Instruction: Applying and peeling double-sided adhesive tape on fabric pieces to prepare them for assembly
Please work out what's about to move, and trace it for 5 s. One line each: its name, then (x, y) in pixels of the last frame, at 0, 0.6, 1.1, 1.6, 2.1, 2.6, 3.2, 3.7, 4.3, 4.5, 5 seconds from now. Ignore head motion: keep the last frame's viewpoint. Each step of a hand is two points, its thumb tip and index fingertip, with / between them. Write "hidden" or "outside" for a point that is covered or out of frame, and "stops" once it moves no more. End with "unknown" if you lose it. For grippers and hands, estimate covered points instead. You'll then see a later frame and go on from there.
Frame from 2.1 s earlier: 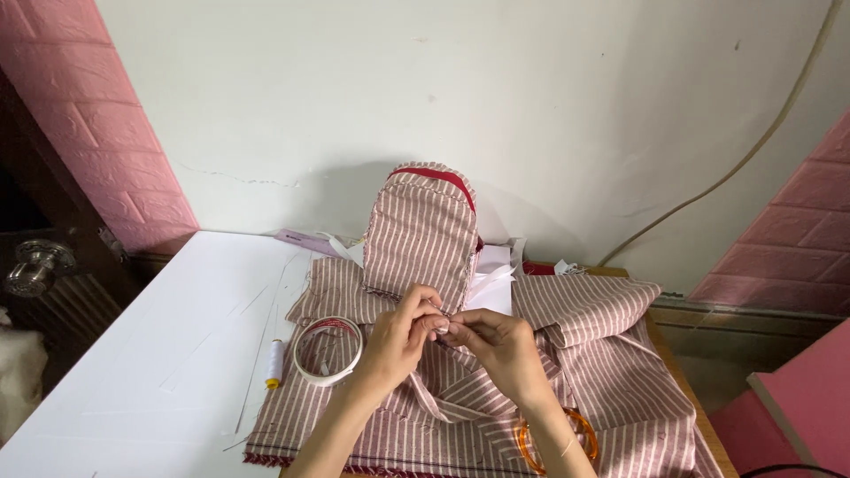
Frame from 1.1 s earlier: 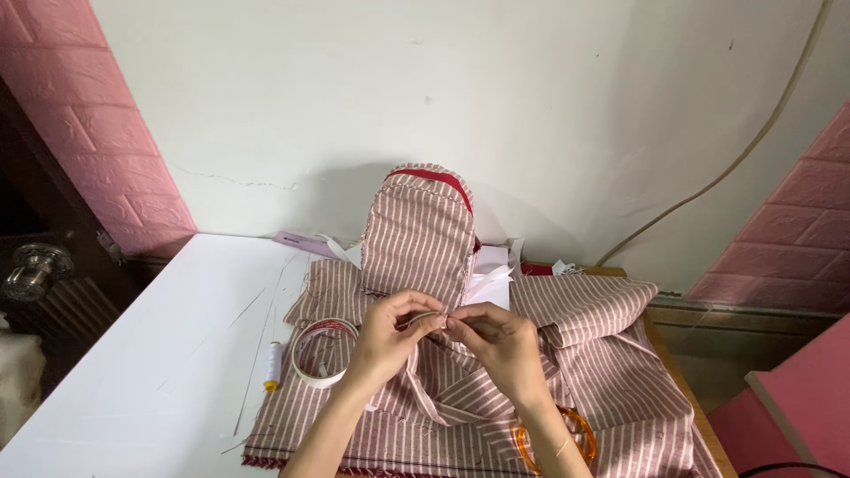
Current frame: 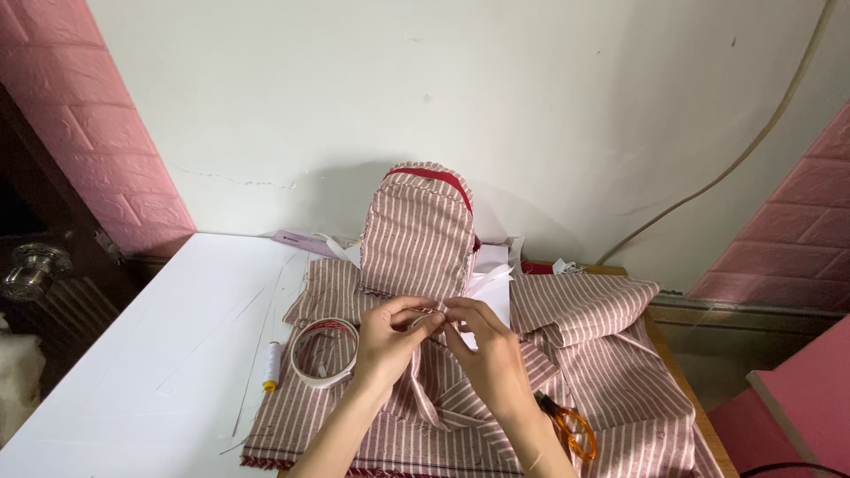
left hand: (447, 322)/(439, 305) (439, 321)/(441, 305) (451, 324)/(445, 315) (446, 317)/(442, 313) (411, 325)/(432, 310) (422, 329)/(442, 326) (435, 328)/(441, 314) (439, 318)/(446, 307) (425, 319)/(437, 301) (429, 323)/(440, 308) (446, 326)/(440, 312)
right hand: (447, 332)/(444, 314) (459, 315)/(457, 321) (468, 322)/(460, 321) (467, 311)/(464, 310) (453, 325)/(448, 308) (452, 329)/(453, 313) (455, 332)/(456, 322) (468, 311)/(459, 311) (457, 322)/(457, 306) (459, 327)/(458, 317) (456, 330)/(456, 321)

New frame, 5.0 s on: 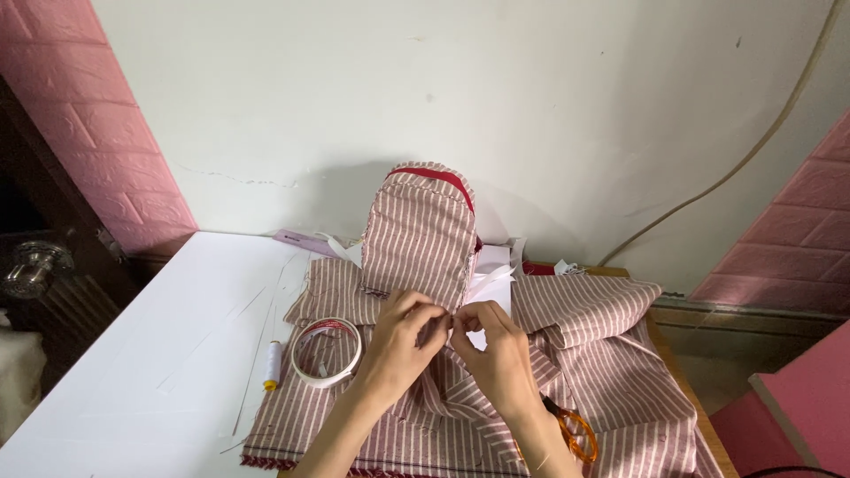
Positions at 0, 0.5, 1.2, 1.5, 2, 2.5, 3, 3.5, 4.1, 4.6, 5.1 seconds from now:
left hand: (446, 326)/(440, 313) (436, 312)/(432, 313) (446, 328)/(441, 324) (442, 325)/(440, 319) (445, 326)/(447, 322) (445, 315)/(441, 309) (444, 318)/(445, 311) (446, 323)/(449, 316) (441, 314)/(438, 308) (446, 319)/(440, 307) (420, 326)/(434, 310)

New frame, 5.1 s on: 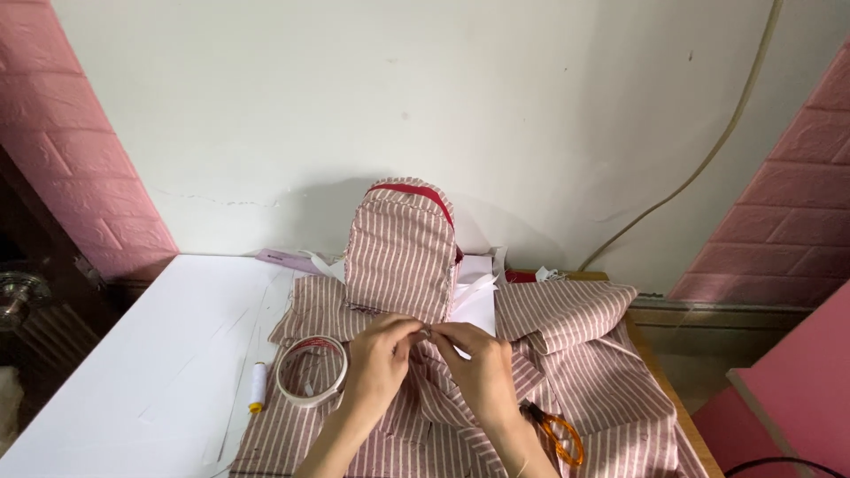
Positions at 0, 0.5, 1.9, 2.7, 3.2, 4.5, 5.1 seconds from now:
left hand: (405, 338)/(418, 321) (408, 343)/(421, 331) (421, 326)/(423, 312) (428, 334)/(426, 333) (425, 332)/(426, 329) stops

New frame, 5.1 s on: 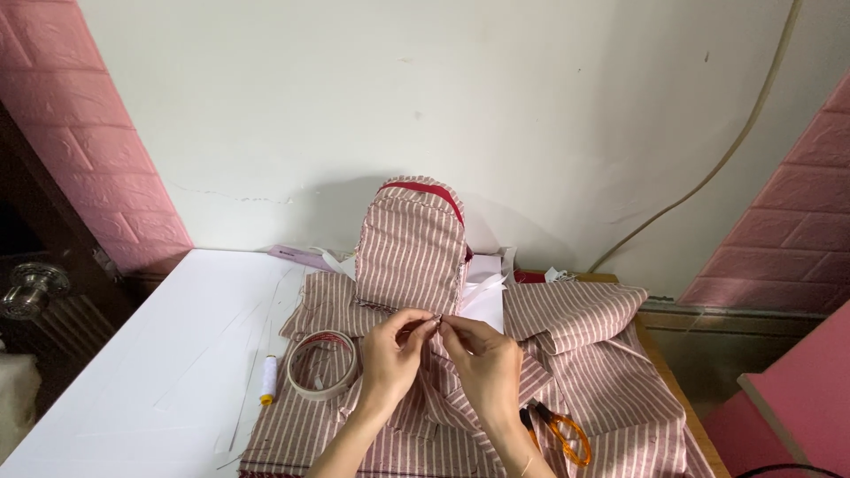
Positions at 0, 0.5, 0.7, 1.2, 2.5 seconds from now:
right hand: (443, 334)/(446, 318) (444, 336)/(446, 321) (447, 338)/(448, 324) (463, 334)/(466, 329) (452, 324)/(448, 321)

